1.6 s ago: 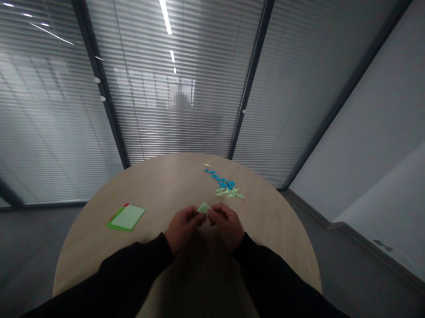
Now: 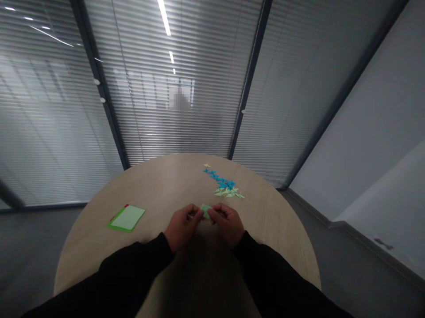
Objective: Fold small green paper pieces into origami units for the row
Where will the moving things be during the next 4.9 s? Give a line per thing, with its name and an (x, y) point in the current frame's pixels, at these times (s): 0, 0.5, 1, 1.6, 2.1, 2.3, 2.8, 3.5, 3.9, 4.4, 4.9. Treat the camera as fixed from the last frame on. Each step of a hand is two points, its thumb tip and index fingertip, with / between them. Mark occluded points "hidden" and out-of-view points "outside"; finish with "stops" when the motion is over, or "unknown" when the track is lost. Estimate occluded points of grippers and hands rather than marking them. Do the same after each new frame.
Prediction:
right hand: (208, 210)/(211, 215) (206, 212)/(207, 215) (209, 209)/(210, 207) (208, 213)/(207, 214) (207, 216)/(211, 214) (208, 215)/(210, 215) (211, 217)/(207, 217) (210, 218)/(205, 217) (211, 220)/(204, 219) (207, 215)/(209, 217) (210, 216)/(211, 207)

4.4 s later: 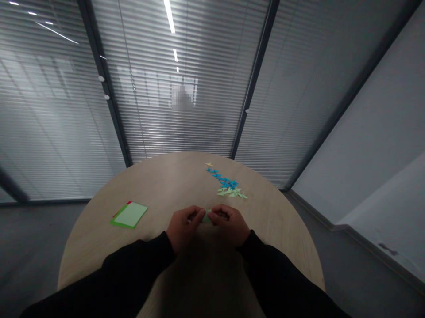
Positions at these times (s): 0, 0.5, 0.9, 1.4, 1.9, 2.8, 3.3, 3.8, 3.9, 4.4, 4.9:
small light green folded paper: (207, 216) (206, 213) (205, 215) (204, 216) (203, 217) (205, 218) (206, 218) (207, 218) (207, 219) (208, 224) (209, 228)
left hand: (206, 211)/(206, 218) (206, 212)/(206, 220) (206, 210)/(207, 219) (205, 212)/(206, 222) (204, 211)/(205, 221) (206, 211)/(206, 222) (205, 211)/(206, 219) (207, 212)/(205, 218) (208, 214)/(206, 221) (209, 218)/(208, 224) (209, 223)/(208, 226)
right hand: (209, 214)/(211, 215) (212, 215)/(214, 206) (211, 217)/(206, 217) (211, 220)/(206, 218) (210, 222)/(204, 218) (211, 222)/(205, 220) (209, 214)/(211, 214) (209, 213)/(210, 214) (209, 213)/(210, 216) (208, 219)/(210, 219) (208, 223)/(211, 223)

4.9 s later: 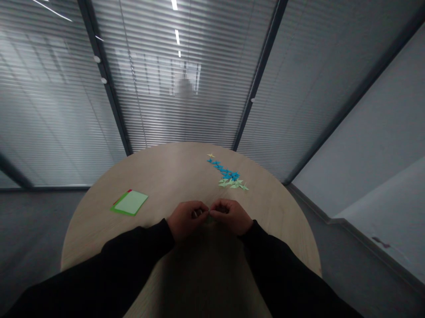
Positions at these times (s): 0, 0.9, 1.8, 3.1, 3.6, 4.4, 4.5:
small light green folded paper: (209, 217) (208, 205) (203, 197) (206, 205) (205, 207) (207, 201) (208, 204)
left hand: (209, 213)/(208, 216) (212, 207)/(208, 210) (206, 197)/(203, 206) (205, 200)/(208, 206) (207, 199)/(209, 206) (204, 198)/(205, 201) (205, 199)/(206, 203)
right hand: (209, 213)/(211, 213) (212, 202)/(212, 203) (207, 207)/(214, 200) (211, 209)/(205, 205) (210, 210)/(205, 205) (209, 202)/(210, 201) (209, 201)/(210, 205)

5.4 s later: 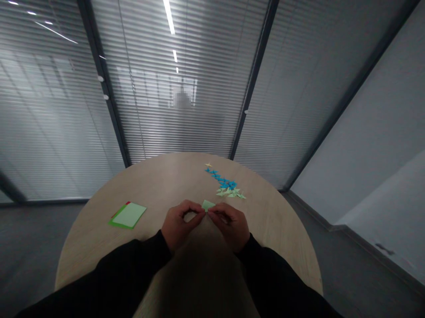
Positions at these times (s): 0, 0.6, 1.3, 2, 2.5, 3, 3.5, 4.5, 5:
small light green folded paper: (208, 206) (208, 207) (206, 208) (205, 212) (205, 212) (205, 213) (205, 212) (204, 212) (204, 216)
right hand: (209, 214)/(209, 213) (211, 211)/(215, 212) (209, 212)/(215, 211) (208, 213)/(209, 211) (210, 212)/(209, 212) (210, 217)/(205, 218) (206, 225)/(202, 224) (210, 215)/(205, 214) (207, 220)/(204, 218)

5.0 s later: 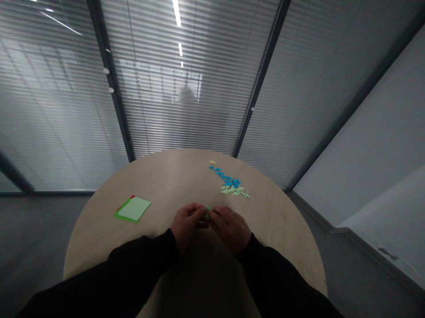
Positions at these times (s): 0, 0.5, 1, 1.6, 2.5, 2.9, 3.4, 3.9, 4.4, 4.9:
small light green folded paper: (208, 213) (207, 213) (208, 215) (211, 212) (211, 208) (214, 205) stops
left hand: (209, 208)/(206, 213) (208, 206)/(205, 212) (210, 209)/(208, 214) (210, 208)/(210, 212) (212, 212)/(211, 206) (209, 213)/(208, 211) (211, 213)/(208, 215) (212, 212)/(209, 212) (212, 212)/(211, 213) (214, 211)/(212, 207)
right hand: (211, 218)/(208, 215) (211, 219)/(205, 214) (209, 213)/(213, 217) (209, 214)/(212, 217) (215, 212)/(213, 210) (215, 214)/(212, 212) (216, 209)/(217, 209) (213, 212)/(216, 211) (215, 209)/(219, 211) (216, 207)/(222, 206)

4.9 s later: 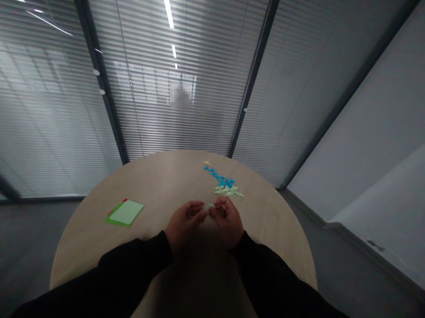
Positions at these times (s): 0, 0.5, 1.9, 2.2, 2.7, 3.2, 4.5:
left hand: (208, 211)/(206, 208) (206, 214)/(206, 220) (200, 208)/(198, 214) (200, 206)/(199, 211) (203, 209)/(203, 214) (206, 214)/(205, 211) (203, 209)/(206, 212)
right hand: (210, 208)/(216, 207) (207, 209)/(206, 207) (205, 211)/(210, 203) (207, 210)/(207, 204) (205, 212)/(204, 209) stops

